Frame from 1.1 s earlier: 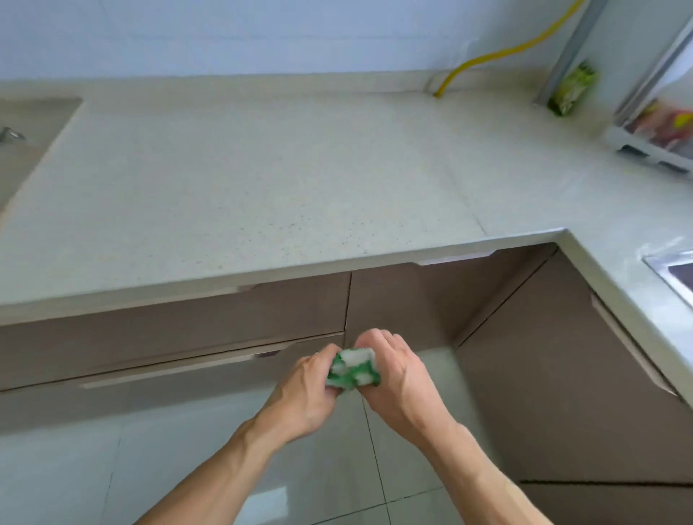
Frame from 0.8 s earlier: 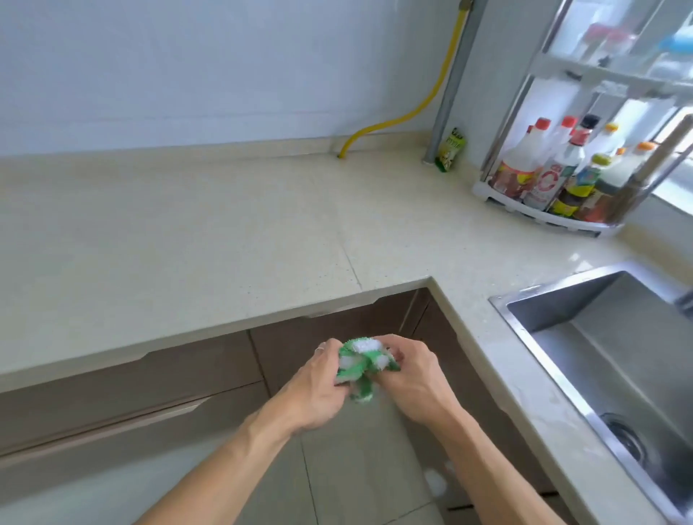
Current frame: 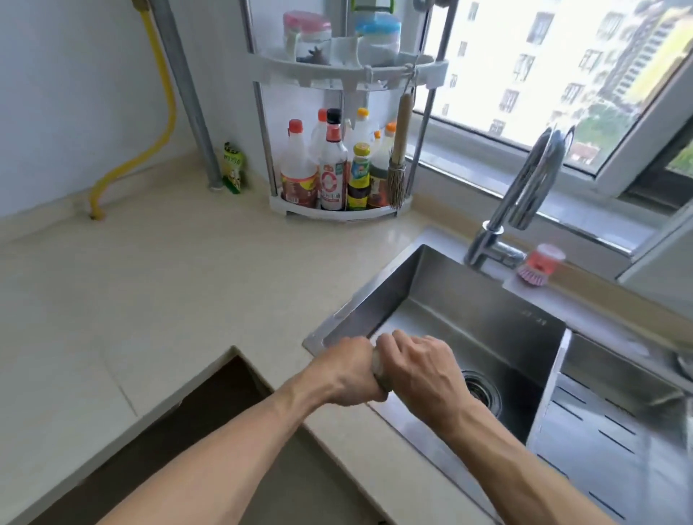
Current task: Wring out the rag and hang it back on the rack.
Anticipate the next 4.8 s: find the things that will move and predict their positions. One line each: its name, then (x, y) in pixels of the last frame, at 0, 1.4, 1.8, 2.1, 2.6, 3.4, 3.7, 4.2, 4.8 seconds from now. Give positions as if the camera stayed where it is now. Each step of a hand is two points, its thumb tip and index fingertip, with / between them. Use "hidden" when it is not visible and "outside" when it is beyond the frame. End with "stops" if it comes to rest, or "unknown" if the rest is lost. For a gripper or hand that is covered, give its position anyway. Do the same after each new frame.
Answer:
green and white striped rag: (378, 367) hidden hidden (422, 308) (389, 292) (356, 264) (364, 216) (371, 155) (375, 144)
left hand: (374, 386)/(368, 385) (421, 302)/(427, 305) (418, 299)/(415, 303) (409, 295)/(409, 297) (384, 287)/(374, 296) (358, 247)/(351, 248) (354, 202)/(351, 201) (355, 104)/(352, 104) (376, 110)/(368, 68)
right hand: (410, 384)/(396, 365) (445, 305)/(438, 304) (439, 311)/(433, 310) (431, 312)/(425, 310) (402, 283)/(392, 278) (358, 225)/(352, 228) (371, 213)/(377, 217) (396, 90)/(387, 87) (385, 89)/(376, 83)

